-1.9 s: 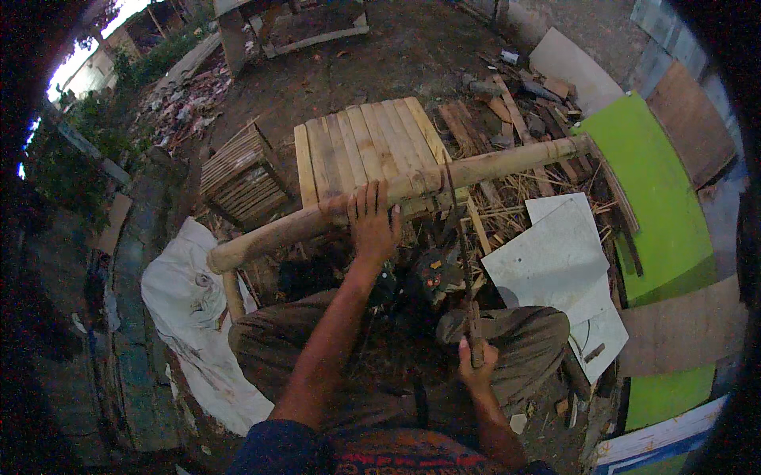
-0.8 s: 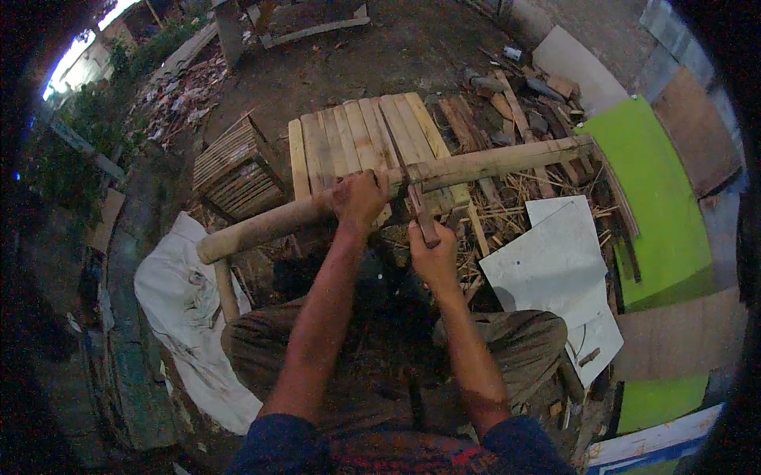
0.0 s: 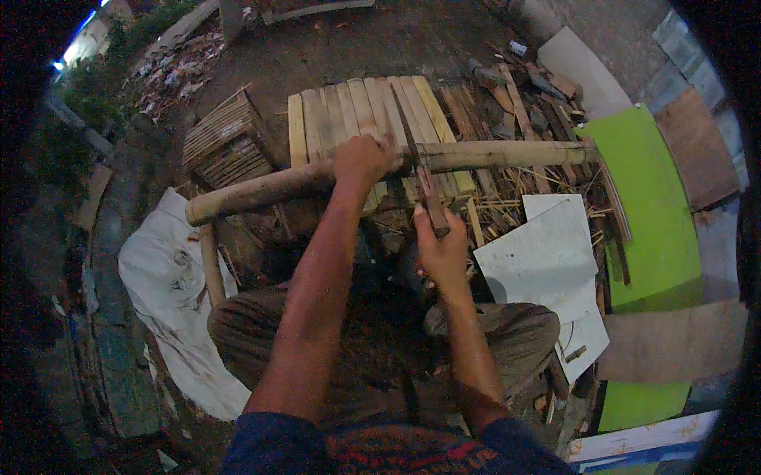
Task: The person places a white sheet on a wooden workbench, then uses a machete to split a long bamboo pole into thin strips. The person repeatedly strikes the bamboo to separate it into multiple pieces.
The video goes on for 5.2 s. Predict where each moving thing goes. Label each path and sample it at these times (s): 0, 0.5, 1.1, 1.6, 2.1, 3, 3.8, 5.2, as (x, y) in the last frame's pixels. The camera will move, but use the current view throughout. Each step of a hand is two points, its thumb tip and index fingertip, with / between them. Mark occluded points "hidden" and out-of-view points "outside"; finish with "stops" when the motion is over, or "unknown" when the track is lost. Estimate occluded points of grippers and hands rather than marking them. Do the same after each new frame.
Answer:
long bamboo pole: (391, 162) (390, 167) (390, 166) (398, 187) (403, 185) (402, 181) (405, 162) (389, 167)
hand saw with wooden handle: (417, 160) (422, 206) (410, 153) (424, 177) (425, 169) (465, 306) (444, 261) (439, 245)
left hand: (392, 139)/(368, 156) (383, 152)/(367, 164) (389, 154)/(373, 159) (400, 176)/(380, 179) (398, 171)/(382, 181) (392, 164)/(375, 171) (397, 145)/(389, 142) (394, 146)/(382, 157)
right hand: (419, 212)/(420, 223) (427, 273)/(428, 278) (410, 215)/(409, 222) (423, 242)/(424, 250) (421, 237)/(421, 238) (454, 391)/(459, 382) (440, 346)/(442, 354) (444, 332)/(447, 338)

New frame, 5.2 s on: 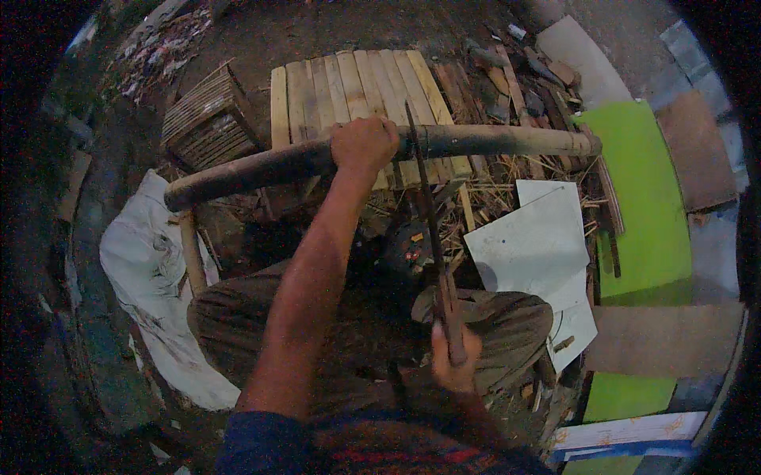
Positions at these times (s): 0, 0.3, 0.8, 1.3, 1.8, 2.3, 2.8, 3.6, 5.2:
long bamboo pole: (380, 145) (387, 146) (387, 146) (386, 144) (387, 147) (379, 141) (385, 138) (390, 125) (391, 152)
hand saw with wooden handle: (433, 232) (431, 191) (429, 206) (431, 244) (429, 240) (428, 243) (465, 217) (467, 246) (429, 217)
left hand: (387, 122)/(373, 133) (391, 128)/(374, 140) (387, 128)/(373, 141) (387, 123)/(374, 137) (389, 126)/(375, 140) (381, 117)/(368, 129) (383, 113)/(368, 125) (389, 119)/(375, 106) (387, 138)/(373, 137)
right hand: (436, 327)/(438, 333) (436, 269)/(434, 275) (429, 291)/(429, 302) (432, 330)/(433, 320) (429, 329)/(430, 325) (426, 325)/(431, 308) (451, 297)/(454, 297) (446, 347)/(466, 330) (431, 312)/(432, 304)

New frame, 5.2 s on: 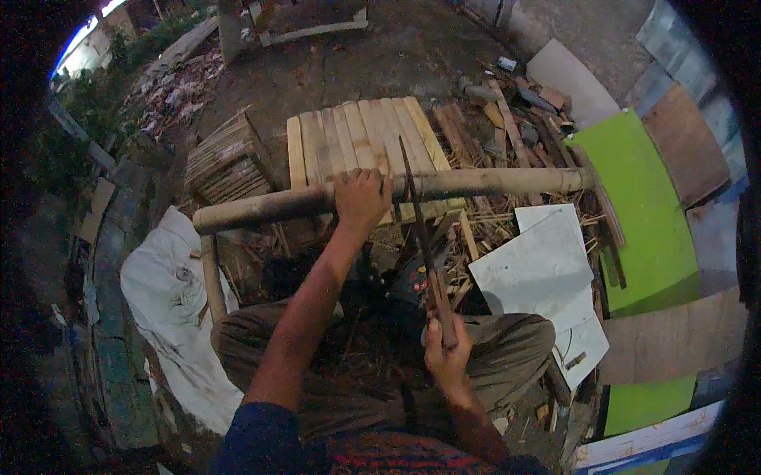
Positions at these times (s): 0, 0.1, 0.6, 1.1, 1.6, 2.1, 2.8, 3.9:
hand saw with wooden handle: (424, 241) (418, 232) (437, 271) (419, 203) (441, 203) (432, 278) (437, 258) (419, 181)
left hand: (386, 177)/(373, 176) (385, 170)/(372, 173) (384, 159)/(370, 171) (392, 174)/(379, 184) (389, 168)/(376, 182) (387, 167)/(374, 181) (388, 171)/(376, 184) (395, 187)/(377, 184)
right hand: (431, 324)/(432, 318) (422, 305)/(425, 298) (453, 356)/(454, 351) (422, 261)/(419, 268) (441, 277)/(439, 280) (435, 362)/(437, 362) (446, 334)/(445, 326) (405, 252)/(409, 261)

